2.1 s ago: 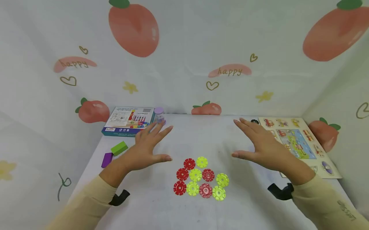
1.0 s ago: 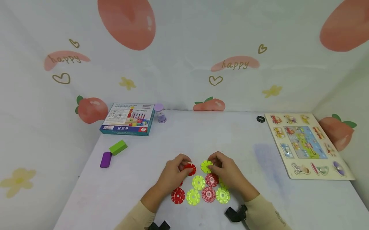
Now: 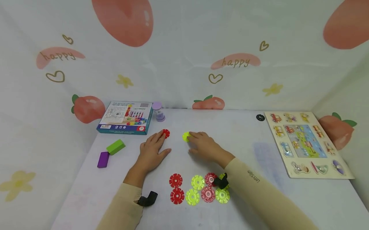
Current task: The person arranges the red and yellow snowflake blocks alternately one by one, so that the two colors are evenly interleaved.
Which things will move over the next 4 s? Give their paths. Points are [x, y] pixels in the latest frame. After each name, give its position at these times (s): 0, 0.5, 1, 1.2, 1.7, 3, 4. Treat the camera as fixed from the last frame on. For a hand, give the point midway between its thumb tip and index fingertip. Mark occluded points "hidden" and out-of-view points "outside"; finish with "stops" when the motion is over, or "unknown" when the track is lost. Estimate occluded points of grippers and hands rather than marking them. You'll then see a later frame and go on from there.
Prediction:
yellow snowflake disc: [187, 137] [176, 133] stops
red snowflake disc: [210, 179] [210, 179] [210, 179] [210, 179] [210, 179] [205, 143] [186, 133]
left hand: [166, 143] [167, 144] [167, 144] [167, 144] [177, 147] unknown
right hand: [186, 145] [174, 144] [171, 145] [171, 138] [207, 147] [205, 142] [184, 144]

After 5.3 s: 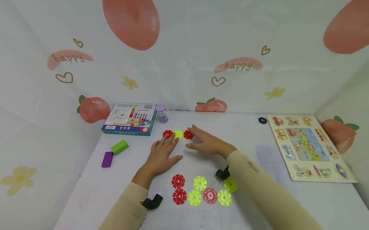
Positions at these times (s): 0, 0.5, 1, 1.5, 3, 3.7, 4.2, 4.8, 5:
yellow snowflake disc: [231, 185] [231, 185] [231, 183] [224, 157] [199, 133] stops
right hand: [186, 138] [221, 147] [228, 185] [222, 155] [196, 143] [196, 144] [211, 151] [209, 200] [212, 191]

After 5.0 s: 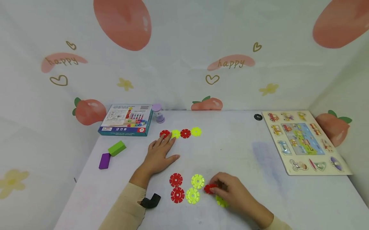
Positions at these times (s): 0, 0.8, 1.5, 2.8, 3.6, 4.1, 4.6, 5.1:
red snowflake disc: [210, 188] [211, 131] [205, 131] stops
yellow snowflake disc: [222, 201] [222, 201] [222, 201] [227, 203] [222, 130] [218, 129] stops
right hand: [209, 188] [211, 135] [204, 143] [222, 207] [223, 129] [214, 138] [210, 140] [174, 178]

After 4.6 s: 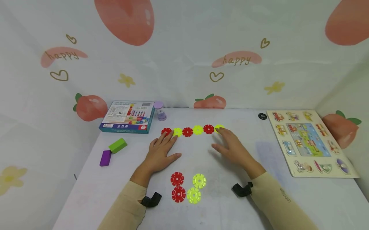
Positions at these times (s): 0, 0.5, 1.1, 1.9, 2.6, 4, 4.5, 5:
red snowflake disc: [178, 179] [178, 179] [188, 165] [232, 131] stops
yellow snowflake disc: [199, 181] [199, 181] [199, 181] [199, 181] [199, 181] [200, 185] [217, 151] [245, 129]
right hand: [212, 139] [176, 178] [182, 165] [233, 134] [226, 136] [200, 185] [220, 152] [249, 127]

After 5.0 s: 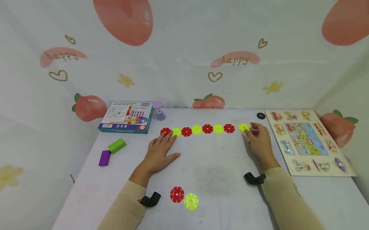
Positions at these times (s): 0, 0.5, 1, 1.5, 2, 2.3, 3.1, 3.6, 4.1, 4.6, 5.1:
red snowflake disc: [177, 194] [177, 194] [177, 194] [177, 194] [179, 194] [208, 155] [251, 127] stops
yellow snowflake disc: [191, 201] [191, 201] [191, 201] [191, 201] [191, 201] [191, 201] [191, 201] [191, 201] [191, 201] [191, 205] [193, 209]
right hand: [247, 127] [236, 135] [236, 134] [190, 171] [178, 190] [210, 153] [247, 134] [246, 135] [234, 138] [191, 207] [188, 211]

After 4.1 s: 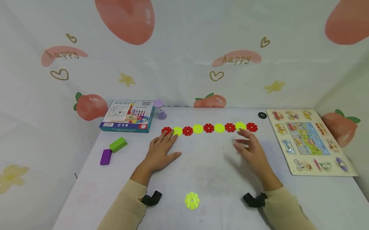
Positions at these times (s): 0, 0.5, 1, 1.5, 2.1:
yellow snowflake disc: [192, 201] [193, 205] [194, 208] [243, 140] [264, 129]
right hand: [235, 138] [192, 206] [189, 210] [245, 141] [259, 134]

